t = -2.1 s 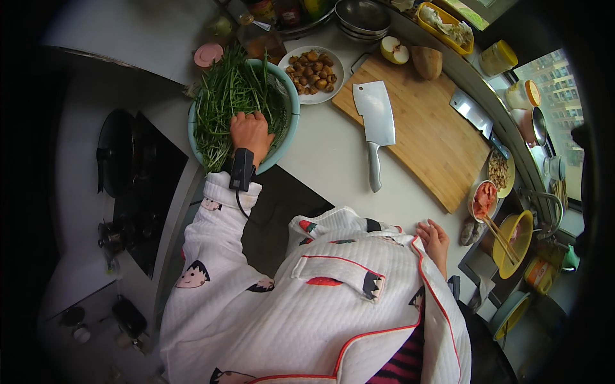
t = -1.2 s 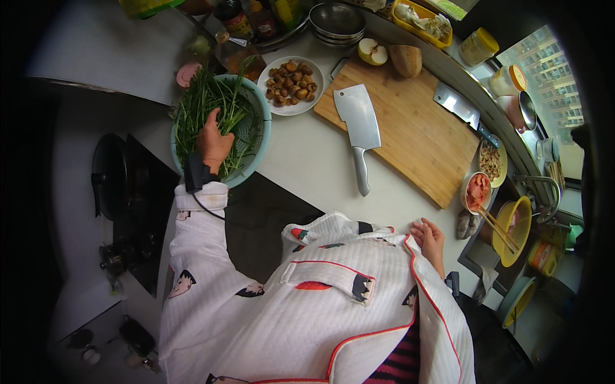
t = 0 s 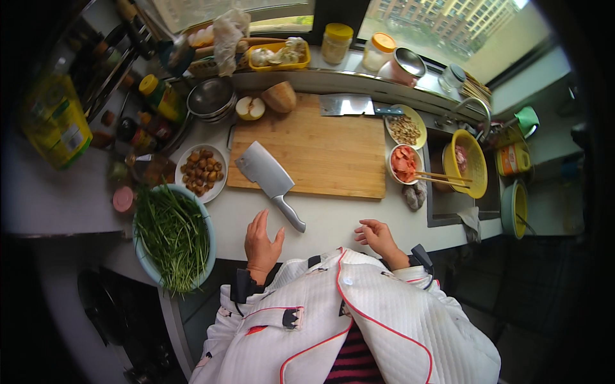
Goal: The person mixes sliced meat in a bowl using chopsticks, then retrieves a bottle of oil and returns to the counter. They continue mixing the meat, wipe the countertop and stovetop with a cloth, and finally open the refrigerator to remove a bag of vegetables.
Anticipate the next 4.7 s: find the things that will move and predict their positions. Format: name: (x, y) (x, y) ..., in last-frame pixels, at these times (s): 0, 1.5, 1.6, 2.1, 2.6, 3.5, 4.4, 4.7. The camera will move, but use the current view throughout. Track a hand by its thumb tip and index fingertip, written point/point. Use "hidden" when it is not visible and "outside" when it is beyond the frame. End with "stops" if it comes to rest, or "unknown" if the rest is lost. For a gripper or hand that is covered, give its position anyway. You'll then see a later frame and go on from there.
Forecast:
left hand: (280, 229)/(265, 208) (391, 271)/(390, 261) (403, 275)/(400, 265) (431, 275)/(428, 272) (440, 288)/(435, 285) (451, 313)/(446, 309) (483, 332)/(484, 328) (484, 317)/(481, 314)
right hand: (362, 226)/(358, 221) (421, 283)/(418, 277) (421, 295)/(419, 289) (426, 314)/(421, 309) (435, 324)/(431, 318) (434, 352)/(431, 349) (471, 349)/(468, 348) (484, 338)/(482, 336)

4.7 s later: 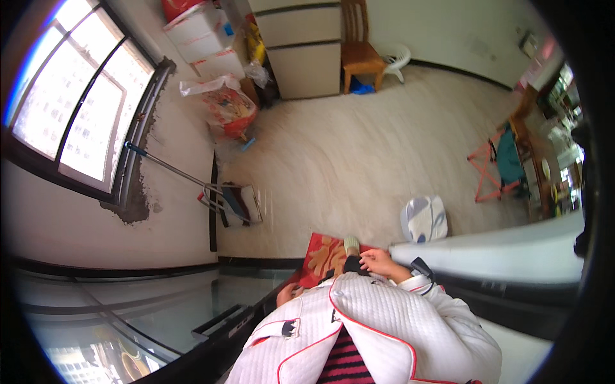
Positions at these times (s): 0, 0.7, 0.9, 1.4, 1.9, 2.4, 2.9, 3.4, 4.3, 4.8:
upper refrigerator door: (293, 4) (293, 4) (293, 4) (293, 4) (293, 4) outside outside outside outside outside
left hand: (302, 287)/(298, 286) (276, 232)/(278, 237) (264, 210)/(266, 215) (260, 166)/(263, 171) (249, 146)/(251, 152) (232, 147)/(234, 152) (233, 141)/(235, 145) (239, 103)/(240, 107) outside outside
right hand: (362, 259)/(359, 257) (334, 163)/(332, 166) (319, 131)/(317, 134) (294, 47)/(292, 46) outside outside outside outside unknown

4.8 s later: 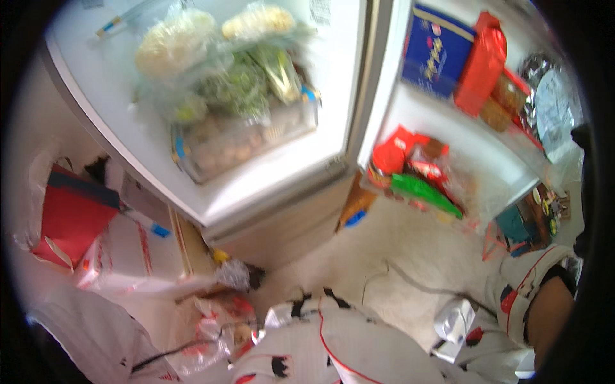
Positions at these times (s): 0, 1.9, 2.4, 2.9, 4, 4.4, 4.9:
small bag of pale green cabbage: (185, 108) (185, 108) (192, 106) (193, 131) (319, 232) (358, 242) (357, 238)
bag of leafy greens: (237, 86) (237, 86) (237, 86) (237, 86) (237, 86) (238, 79) (207, 100)
left hand: (177, 315)/(188, 172) (116, 222)/(98, 164) (210, 114)/(185, 104) (202, 150)/(198, 147) (260, 164)/(252, 144) (261, 98)/(239, 77) (193, 124)/(181, 115)

